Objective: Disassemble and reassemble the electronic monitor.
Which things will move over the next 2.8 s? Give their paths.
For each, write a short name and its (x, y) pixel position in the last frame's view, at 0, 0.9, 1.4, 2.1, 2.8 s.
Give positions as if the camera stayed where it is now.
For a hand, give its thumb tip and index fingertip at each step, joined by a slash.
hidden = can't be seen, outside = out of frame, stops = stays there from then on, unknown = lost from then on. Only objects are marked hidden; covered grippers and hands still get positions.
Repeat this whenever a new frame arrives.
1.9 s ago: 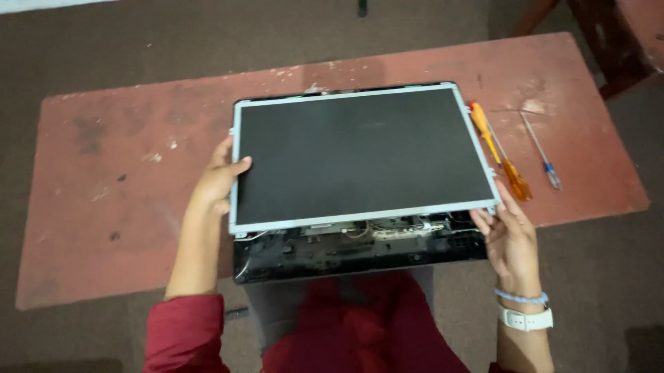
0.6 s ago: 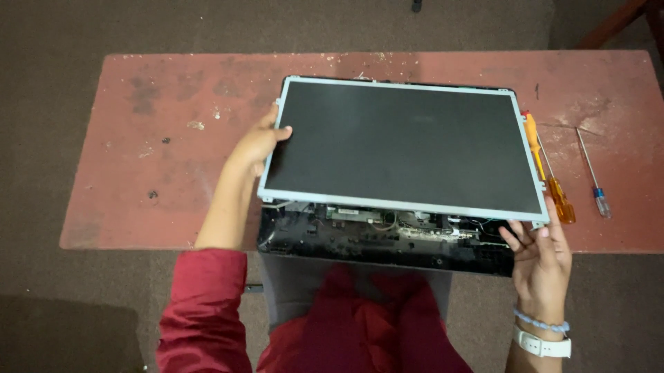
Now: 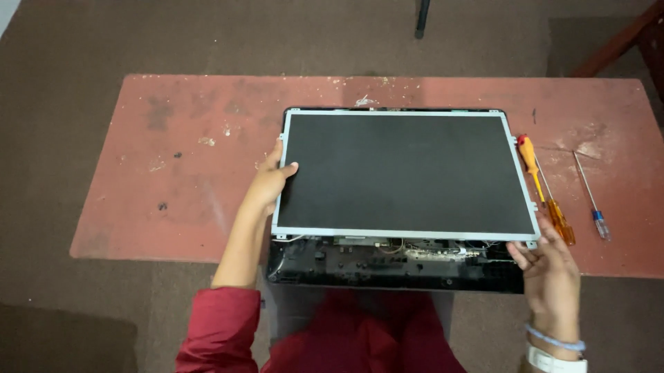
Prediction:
silver-framed LCD panel: (400, 172) (388, 169) (398, 181) (415, 176) (412, 168)
left hand: (295, 164)/(280, 141) (305, 153)/(286, 129) (313, 162)/(292, 144) (311, 118)/(313, 124) (298, 195)/(301, 196)
right hand: (539, 241)/(539, 220) (536, 231)/(541, 216) (526, 229)/(536, 218) (538, 221)/(537, 212) (535, 210)/(531, 216)

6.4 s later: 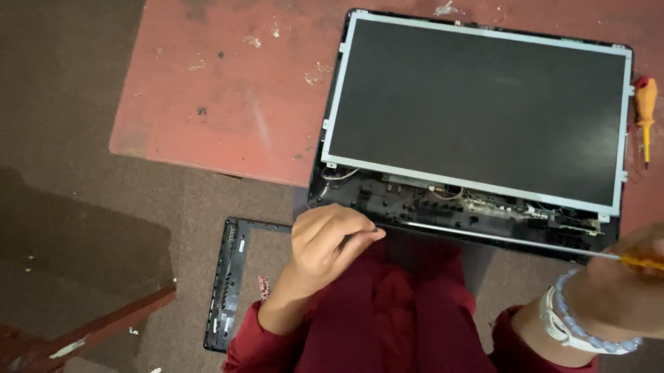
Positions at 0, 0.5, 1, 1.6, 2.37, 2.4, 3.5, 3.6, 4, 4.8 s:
long amber-handled screwdriver: hidden (600, 265) (564, 255) (391, 152) (372, 144) (371, 143) (363, 144) (365, 142) (352, 142) (349, 138)
left hand: (384, 229)/(370, 229) (384, 234)/(376, 236) (378, 219)/(369, 224) (348, 173)/(344, 171) (345, 178)/(345, 166) (349, 180)/(348, 166) (357, 172)/(357, 165) (353, 168)/(357, 166) (348, 167)/(349, 164) (341, 166)/(341, 167)

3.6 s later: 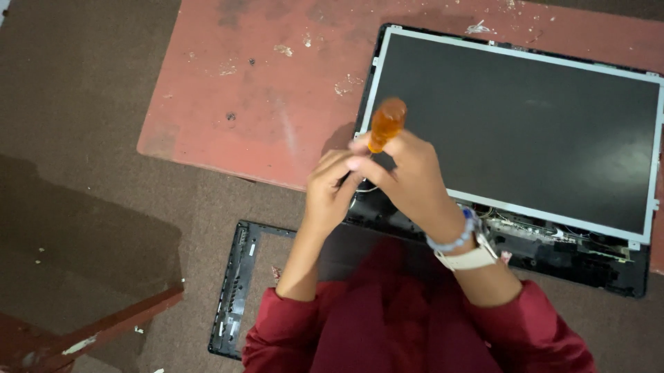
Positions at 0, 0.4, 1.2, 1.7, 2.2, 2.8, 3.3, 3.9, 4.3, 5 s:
long amber-handled screwdriver: (379, 142) (364, 142) (360, 139) (561, 212) (541, 273) (566, 271) (557, 356) (561, 355) (556, 357) outside
tiny screw: hidden hidden hidden hidden hidden hidden (428, 188) (432, 190) (430, 195) (531, 212)
left hand: (365, 167)/(369, 165) (359, 166)/(361, 163) (353, 164)/(353, 165) (238, 58)/(238, 46) (236, 59)/(241, 57) (338, 118)/(343, 128) (421, 174)/(426, 181) (425, 181)/(428, 190) (424, 183)/(427, 193) (526, 198)/(547, 215)
right hand: (348, 154)/(358, 147) (345, 157)/(357, 149) (347, 153)/(362, 158) (514, 189)/(513, 198) (517, 232)/(510, 235) (539, 238)/(531, 220) (512, 319)/(503, 288) (522, 324)/(511, 291) (521, 325)/(505, 296) (563, 336)/(548, 308)

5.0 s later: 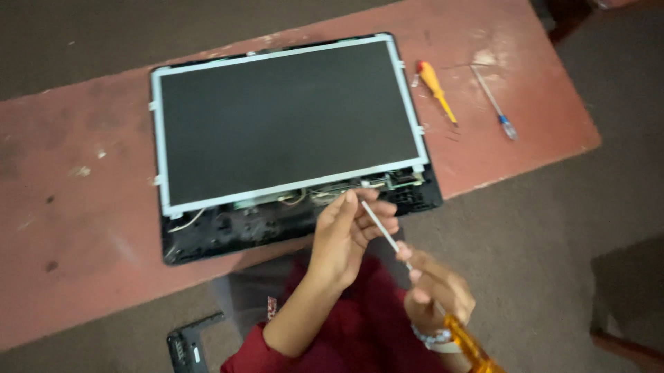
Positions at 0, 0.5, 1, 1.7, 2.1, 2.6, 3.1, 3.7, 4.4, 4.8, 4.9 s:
long amber-handled screwdriver: (451, 323) (499, 147) (472, 119) (465, 121) (465, 124) (450, 116) (395, 102) (339, 89) (356, 109) (364, 99) (369, 102)
tiny screw: (360, 199) hidden hidden hidden hidden hidden hidden (426, 151) (424, 156) stops
left hand: (347, 192)/(375, 193) (436, 161)/(443, 154) (426, 161)/(428, 159) (422, 163)/(424, 161) (422, 162)/(423, 164) (431, 168)/(428, 167) (424, 152)/(425, 149) (407, 137)/(410, 132) (417, 147)/(420, 146) stops
right hand: (417, 289)/(407, 269) (457, 146)/(469, 147) (439, 130)/(444, 136) (437, 135)/(443, 139) (442, 139)/(443, 137) (433, 141)/(444, 145) (457, 136)/(453, 122) (420, 153)/(420, 142) (417, 158)/(425, 147) (416, 161)/(440, 138) (416, 161)/(443, 137)

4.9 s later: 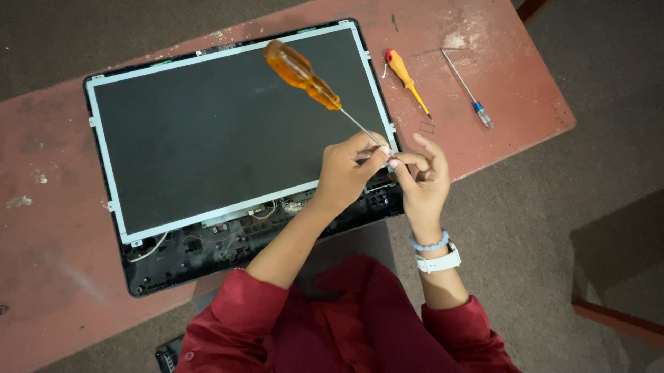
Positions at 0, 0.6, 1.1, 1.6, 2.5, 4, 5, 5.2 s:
silver-framed LCD panel: (241, 128) (241, 128) (241, 128) (241, 128) (241, 128) (255, 130) (296, 125) (296, 125)
black monitor back casing: (247, 152) (247, 152) (247, 152) (247, 152) (247, 152) (261, 156) (278, 134) (278, 134)
long amber-handled screwdriver: (335, 104) (390, 117) (401, 121) (429, 122) (436, 144) (578, 241) (369, 171) (368, 169)
left hand: (388, 148)/(389, 148) (398, 153)/(388, 161) (400, 156)/(389, 165) (404, 163)/(401, 157) (414, 166)/(410, 168) (415, 209)/(417, 208) (30, 289)/(22, 283) (30, 257)/(36, 250)
right hand: (391, 160)/(416, 134) (414, 171)/(420, 146) (419, 168)/(421, 150) (397, 143)/(413, 139) (404, 142)/(416, 145) (561, 241)/(537, 243) (373, 177)/(387, 182) (371, 175)/(384, 181)

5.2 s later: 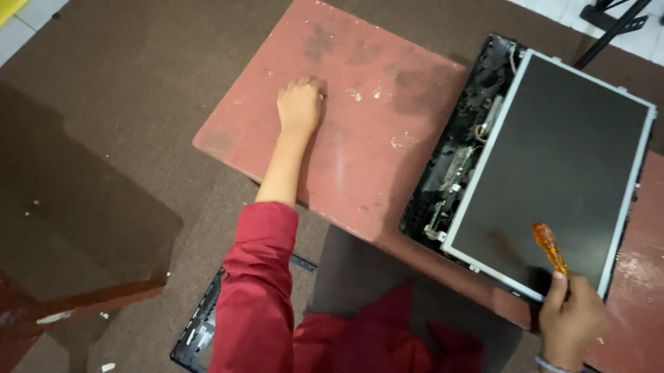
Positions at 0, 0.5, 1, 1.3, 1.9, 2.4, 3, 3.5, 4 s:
long amber-handled screwdriver: (560, 267) (588, 285) outside outside outside outside (601, 254) (581, 240) (584, 242)
tiny screw: hidden hidden hidden (525, 301) (511, 296) (505, 282) hidden hidden hidden
left hand: (315, 99)/(321, 98) (310, 88)/(305, 94) (505, 286)/(504, 288) (520, 295)/(517, 300) (510, 292)/(511, 297) (493, 286)/(501, 289) (540, 262)/(544, 258) (520, 256)/(524, 249) (521, 258)/(524, 251)
right hand: (561, 274)/(562, 289) (595, 296)/(582, 299) outside outside outside outside/(541, 355) (564, 250)/(570, 262) (560, 237)/(552, 248) (561, 239)/(553, 249)

